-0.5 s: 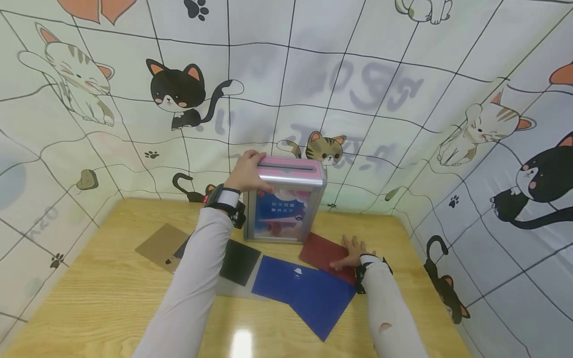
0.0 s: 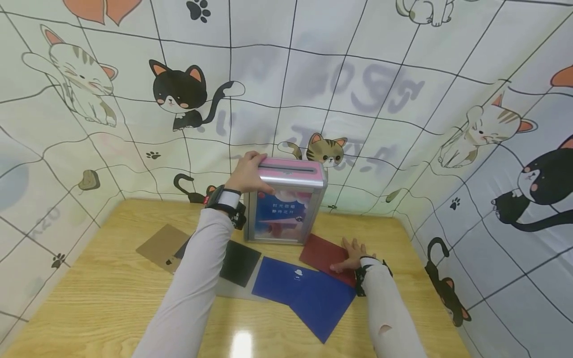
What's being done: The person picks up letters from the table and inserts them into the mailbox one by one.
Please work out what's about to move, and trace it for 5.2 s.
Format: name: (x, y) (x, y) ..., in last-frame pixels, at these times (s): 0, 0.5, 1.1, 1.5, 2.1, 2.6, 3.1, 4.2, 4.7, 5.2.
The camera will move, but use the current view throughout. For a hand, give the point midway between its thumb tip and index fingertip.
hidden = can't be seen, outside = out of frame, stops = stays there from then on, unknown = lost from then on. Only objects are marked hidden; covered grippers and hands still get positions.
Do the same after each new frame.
right hand: (342, 252) (342, 254) (341, 258) (340, 259) (341, 259) (341, 261) (341, 260) (344, 259) (349, 258) (354, 255)

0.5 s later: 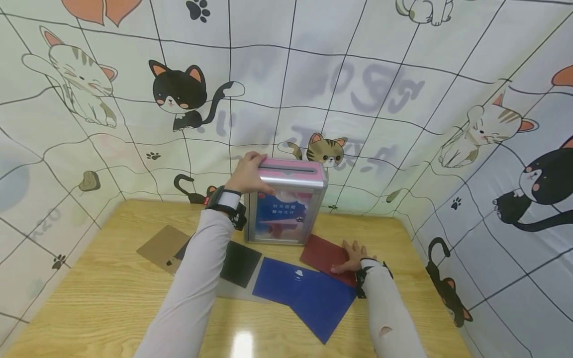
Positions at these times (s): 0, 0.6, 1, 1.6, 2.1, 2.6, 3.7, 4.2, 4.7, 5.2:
right hand: (342, 255) (341, 258) (341, 260) (342, 260) (341, 261) (341, 261) (345, 260) (350, 259) (355, 255) (356, 257)

